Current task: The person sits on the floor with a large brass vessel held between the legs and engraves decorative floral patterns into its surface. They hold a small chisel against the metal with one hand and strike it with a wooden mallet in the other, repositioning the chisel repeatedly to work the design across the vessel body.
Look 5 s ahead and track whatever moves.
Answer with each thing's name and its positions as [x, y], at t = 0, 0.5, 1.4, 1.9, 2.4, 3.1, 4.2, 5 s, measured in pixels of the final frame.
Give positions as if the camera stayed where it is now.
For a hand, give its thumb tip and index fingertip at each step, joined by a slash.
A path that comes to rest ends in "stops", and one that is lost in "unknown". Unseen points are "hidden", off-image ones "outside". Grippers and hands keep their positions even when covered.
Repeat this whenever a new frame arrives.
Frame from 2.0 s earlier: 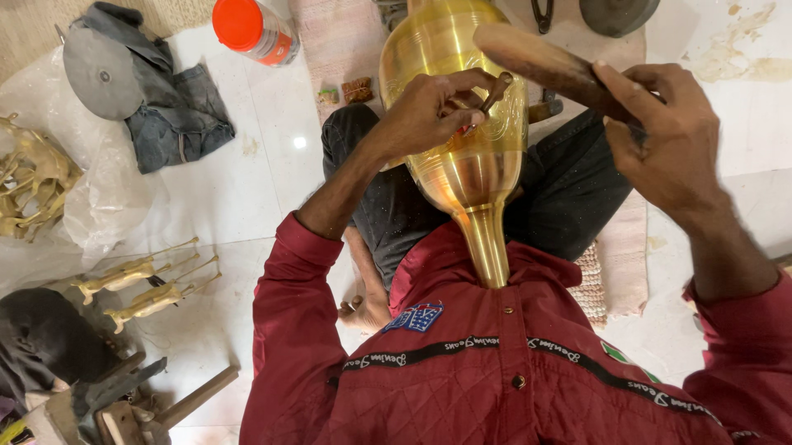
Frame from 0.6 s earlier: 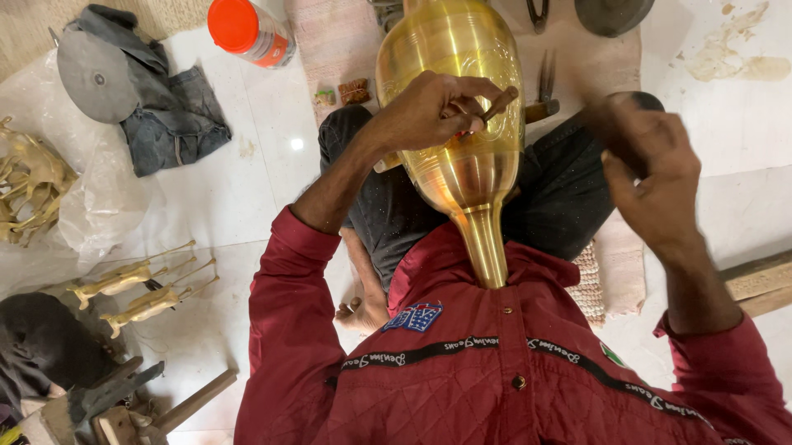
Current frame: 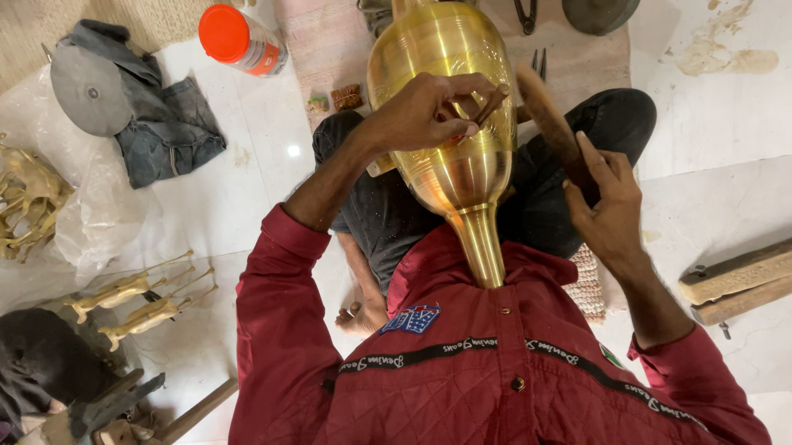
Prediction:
small metal chisel: [488, 108] [493, 111] [500, 147] [492, 163] [449, 108] [442, 111] [419, 128] [447, 90]
wooden mallet stick: [559, 136] [624, 87] [608, 169] [624, 218] [558, 131] [556, 15] [447, 37] [554, 51]
left hand: [477, 126]/[498, 86] [476, 124]/[507, 94] [480, 155]/[516, 138] [469, 163]/[505, 160] [451, 123]/[461, 92] [446, 128]/[446, 90] [433, 136]/[404, 121] [451, 112]/[453, 76]
right hand: [570, 185]/[577, 136] [598, 161]/[633, 101] [582, 198]/[622, 166] [581, 215]/[590, 198] [574, 187]/[578, 133] [585, 49]/outside [504, 32]/[454, 5] [595, 101]/[579, 45]

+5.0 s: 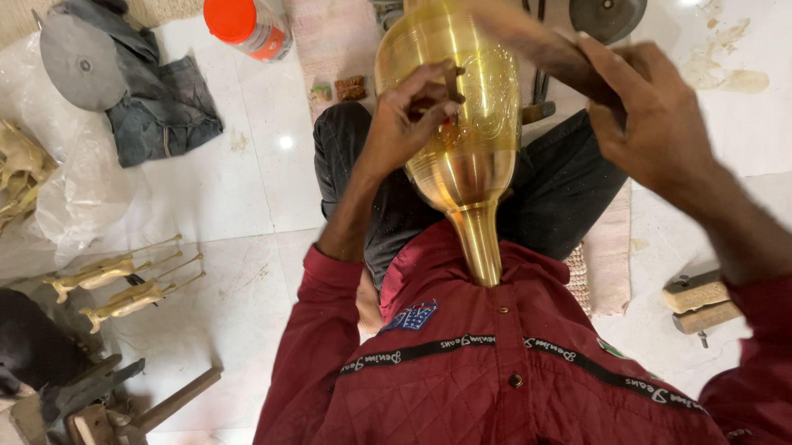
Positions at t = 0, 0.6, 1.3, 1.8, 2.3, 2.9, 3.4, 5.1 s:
small metal chisel: [452, 89] [492, 119] [494, 133] [473, 70] [471, 91] [474, 94] [465, 93] [450, 101]
wooden mallet stick: [559, 57] [554, 136] [581, 158] [559, 137] [546, 104] [600, 57] [533, 47] [501, 36]
left hand: [454, 110]/[458, 75] [481, 128]/[511, 106] [476, 139]/[511, 121] [468, 94]/[488, 66] [470, 108]/[479, 67] [474, 110]/[485, 64] [467, 107]/[468, 63] [457, 112]/[441, 79]
right hand: [597, 109]/[584, 52] [574, 176]/[584, 129] [576, 183]/[607, 141] [568, 186]/[576, 138] [579, 139]/[570, 91] [589, 102]/[594, 43] [592, 65]/[569, 17] [590, 38]/[545, 7]

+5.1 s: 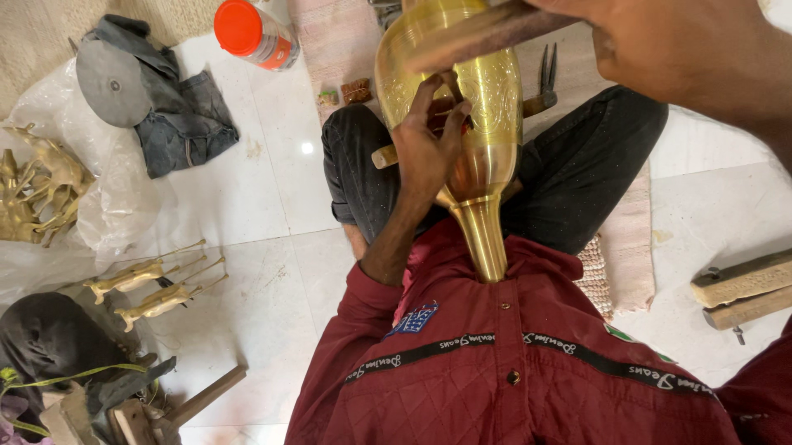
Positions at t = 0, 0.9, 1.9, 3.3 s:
small metal chisel: [457, 98] [512, 110] [517, 111] [480, 86]
wooden mallet stick: [501, 30] [606, 116] [627, 100] [601, 19]
left hand: [464, 108]/[447, 76] [500, 120]/[530, 88] [503, 125]/[536, 97] [482, 102]/[478, 62]
right hand: [593, 25]/outside [604, 155]/[630, 106] [588, 162]/[619, 115] [592, 62]/[579, 6]

